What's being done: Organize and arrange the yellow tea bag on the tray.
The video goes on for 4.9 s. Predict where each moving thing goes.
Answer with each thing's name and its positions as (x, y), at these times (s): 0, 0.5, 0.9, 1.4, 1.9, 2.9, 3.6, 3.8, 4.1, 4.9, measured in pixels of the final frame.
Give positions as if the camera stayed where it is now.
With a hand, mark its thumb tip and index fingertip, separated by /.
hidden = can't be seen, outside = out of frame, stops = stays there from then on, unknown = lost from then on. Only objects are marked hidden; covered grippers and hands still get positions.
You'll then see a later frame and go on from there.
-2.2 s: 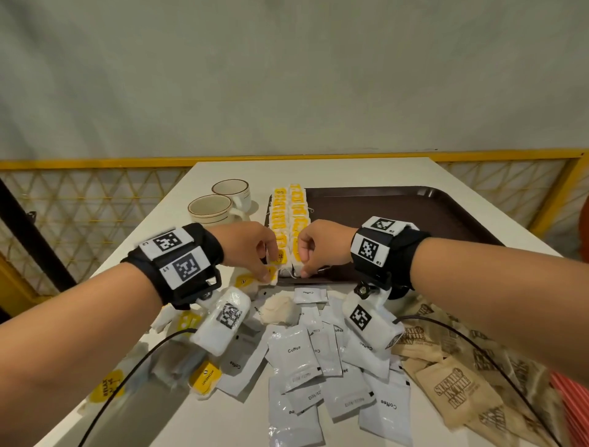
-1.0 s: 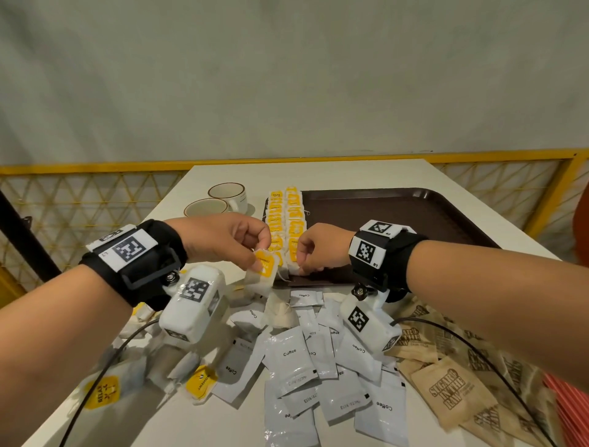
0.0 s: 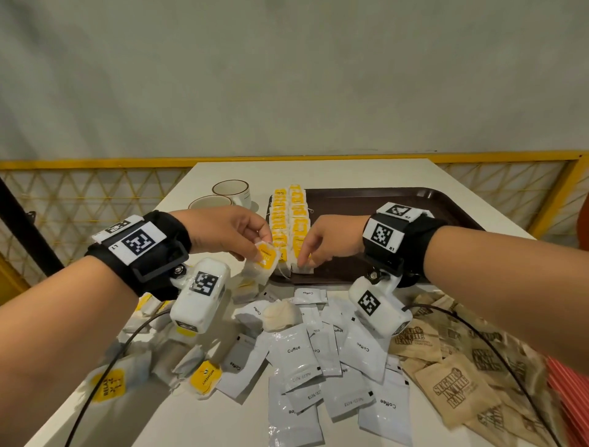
tea bag with yellow tag: (262, 263) (312, 260) (310, 261) (305, 260) (304, 258) (304, 262) (293, 258) stops
tea bag with yellow tag: hidden hidden hidden hidden hidden hidden hidden hidden (246, 289) (181, 247)
tea bag with yellow tag: (281, 314) (281, 314) (281, 314) (281, 314) (281, 314) (281, 314) (279, 315) (279, 316) (278, 316) (185, 385)
left hand: (264, 264)/(270, 251) (304, 257)/(305, 249) (303, 245)/(297, 245) (285, 266)/(289, 247) (286, 267)/(285, 244) (283, 260)/(284, 255) (293, 237)/(294, 234) (295, 239)/(296, 237) (242, 297)/(251, 276) (191, 258)/(183, 256)
right hand: (307, 263)/(298, 267) (318, 247)/(307, 245) (309, 276)/(311, 253) (306, 275)/(302, 267) (314, 270)/(302, 263) (317, 263)/(302, 268) (319, 245)/(308, 238) (313, 242)/(304, 229) (287, 312)/(269, 297) (188, 383)/(192, 369)

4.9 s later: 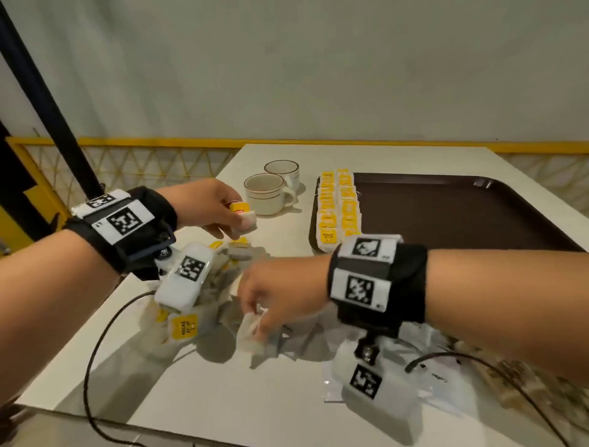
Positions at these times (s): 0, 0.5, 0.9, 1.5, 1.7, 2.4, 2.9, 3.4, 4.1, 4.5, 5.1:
tea bag with yellow tag: (243, 217) (259, 196) (360, 195) (381, 154) (374, 170) (382, 182) (371, 171) (370, 179) (375, 185) (373, 185) (371, 190)
tea bag with yellow tag: (251, 334) (280, 260) (393, 223) (412, 162) (407, 165) (391, 192) (388, 178) (407, 173) (403, 169) (407, 158) (391, 196)
left hand: (251, 227)/(245, 225) (268, 206)/(263, 207) (369, 209)/(377, 191) (372, 161)/(379, 154) (375, 161)/(384, 167) (383, 176)/(394, 185) (371, 164)/(373, 176) (373, 167)/(373, 177) (371, 171)/(372, 183) (369, 172)/(368, 184) (372, 189)/(373, 189)
right hand: (251, 334)/(254, 323) (277, 264)/(277, 251) (374, 194)/(365, 195) (408, 154)/(399, 136) (404, 167)/(400, 140) (379, 165)/(389, 165) (384, 177)/(378, 149) (407, 183)/(396, 140) (409, 153)/(396, 148) (396, 160)/(399, 157) (395, 195)/(387, 174)

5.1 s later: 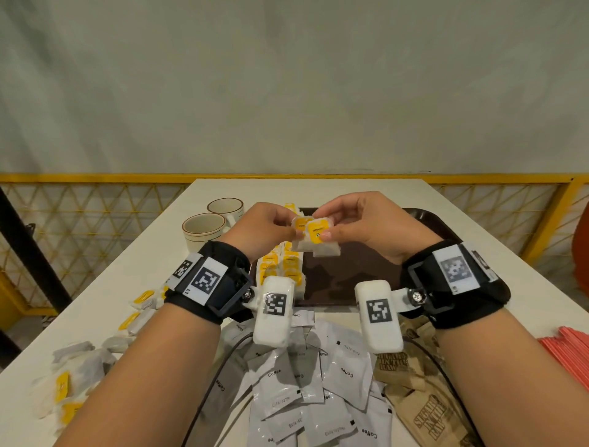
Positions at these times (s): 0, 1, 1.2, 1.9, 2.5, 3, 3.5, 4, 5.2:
tea bag with yellow tag: (302, 232) (308, 206) (310, 202) (309, 205) (304, 209) (307, 204) (307, 204) (307, 204) hidden
tea bag with yellow tag: (322, 237) (338, 207) (331, 209) (326, 202) (315, 208) (311, 215) (309, 212) stops
left hand: (304, 231)/(307, 230) (304, 203)/(306, 199) (304, 195)/(307, 196) (307, 200)/(308, 198) (303, 197)/(304, 196) (299, 201)/(304, 203) (299, 202)/(300, 202) (293, 197)/(296, 198) (204, 260)/(214, 251)
right hand: (322, 238)/(313, 218) (335, 197)/(336, 194) (330, 201)/(331, 199) (325, 197)/(323, 192) (316, 200)/(316, 200) (315, 213)/(315, 209) (314, 221)/(319, 216) (310, 220)/(309, 213) (226, 290)/(219, 279)

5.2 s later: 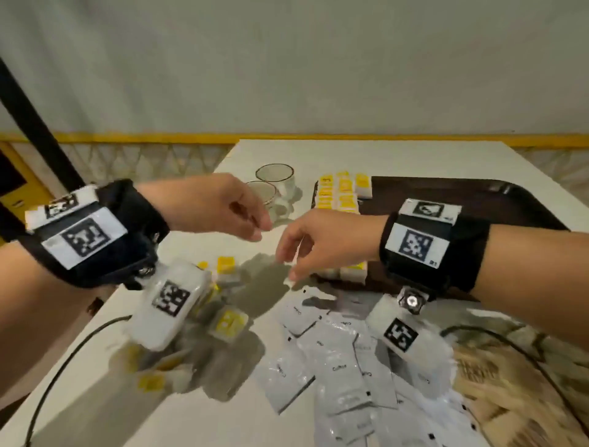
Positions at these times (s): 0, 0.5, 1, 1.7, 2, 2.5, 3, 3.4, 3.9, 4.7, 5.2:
tea bag with yellow tag: hidden (203, 298) (201, 256) (335, 201) (361, 218) (362, 246) (362, 240) (365, 257) (368, 232) (362, 257) (363, 260)
tea bag with yellow tag: hidden hidden (241, 307) (365, 238) (393, 250) (387, 250) (369, 230) (374, 248) (378, 262) (366, 249) (368, 254)
tea bag with yellow tag: hidden hidden (259, 305) (392, 254) (408, 259) (397, 277) (383, 274) (394, 314) (394, 314) (394, 314) (381, 310)
tea bag with yellow tag: hidden hidden hidden (397, 256) (425, 263) (419, 279) (419, 263) (434, 258) (432, 261) (432, 269) (435, 286)
left hand: (261, 241)/(272, 231) (199, 307)/(207, 293) (209, 261)/(201, 253) (324, 200)/(320, 185) (350, 214)/(353, 206) (350, 249)/(362, 244) (362, 226)/(365, 228) (363, 239)/(372, 239) (358, 239)/(355, 218) (365, 240)/(364, 223) (368, 246)/(362, 238)
right hand: (285, 275)/(276, 261) (232, 330)/(219, 327) (251, 322)/(236, 293) (375, 223)/(358, 225) (398, 236)/(401, 236) (390, 255)/(403, 237) (388, 264)/(392, 247) (391, 254)/(387, 243) (387, 262)/(384, 243) (390, 274)/(387, 263) (384, 298)/(380, 287)

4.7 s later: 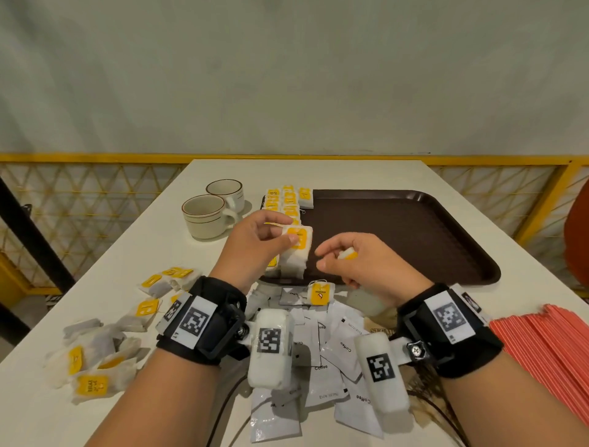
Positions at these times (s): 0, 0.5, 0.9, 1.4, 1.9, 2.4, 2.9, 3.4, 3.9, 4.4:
tea bag with yellow tag: (294, 251) (294, 253) (302, 258) (301, 261) (298, 259) (297, 258) (294, 229) (311, 196) stops
tea bag with yellow tag: (296, 243) (298, 247) (305, 253) (302, 257) (299, 255) (298, 255) (295, 226) (311, 196) (310, 198) (309, 202)
tea bag with yellow tag: (320, 294) (304, 288) (311, 255) (303, 253) (299, 251) (298, 250) (295, 224) (311, 196) (310, 202) (310, 205)
tea bag with yellow tag: (348, 255) (343, 264) (349, 245) (348, 246) (330, 242) (326, 239) (331, 226) (329, 197) (311, 212) (311, 214)
left hand: (296, 236)/(293, 221) (298, 241)/(292, 234) (302, 241)/(304, 239) (302, 246)/(297, 237) (297, 244)/(293, 235) (296, 242)/(293, 235) (294, 217)/(290, 209) (313, 188)/(311, 184) (301, 189)/(304, 190) (303, 195)/(304, 194)
right hand: (316, 262)/(314, 254) (306, 278)/(303, 270) (315, 248)/(320, 238) (332, 252)/(329, 231) (325, 253)/(322, 233) (324, 239)/(322, 224) (332, 216)/(334, 216) (333, 199)/(331, 189) (316, 190)/(322, 192) (311, 207)/(315, 197)

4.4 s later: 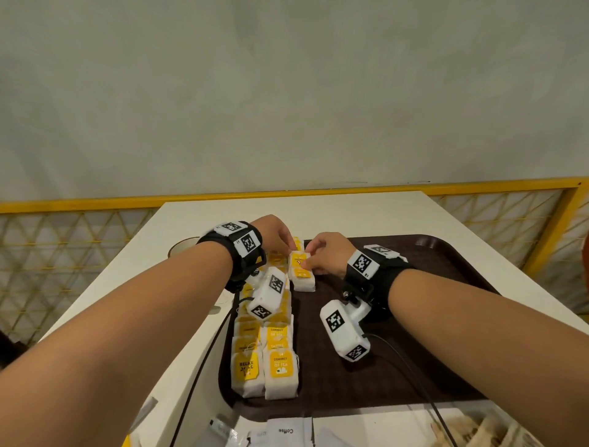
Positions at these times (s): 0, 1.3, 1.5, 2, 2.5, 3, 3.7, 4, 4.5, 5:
left hand: (293, 252)/(293, 251) (289, 244)/(287, 243) (290, 245)/(288, 247) (291, 245)/(297, 250) (288, 241)/(285, 243) (287, 243)/(280, 245) (289, 251)/(282, 251) (295, 257)/(286, 259) (290, 253)/(290, 254) (294, 260)/(285, 260)
right hand: (302, 268)/(307, 257) (309, 272)/(304, 268) (311, 274)/(306, 271) (312, 276)/(308, 273) (310, 276)/(306, 273) (307, 269)/(306, 264) (300, 268)/(304, 265) (303, 268)/(306, 264) (304, 279)/(309, 263) (301, 275)/(308, 270)

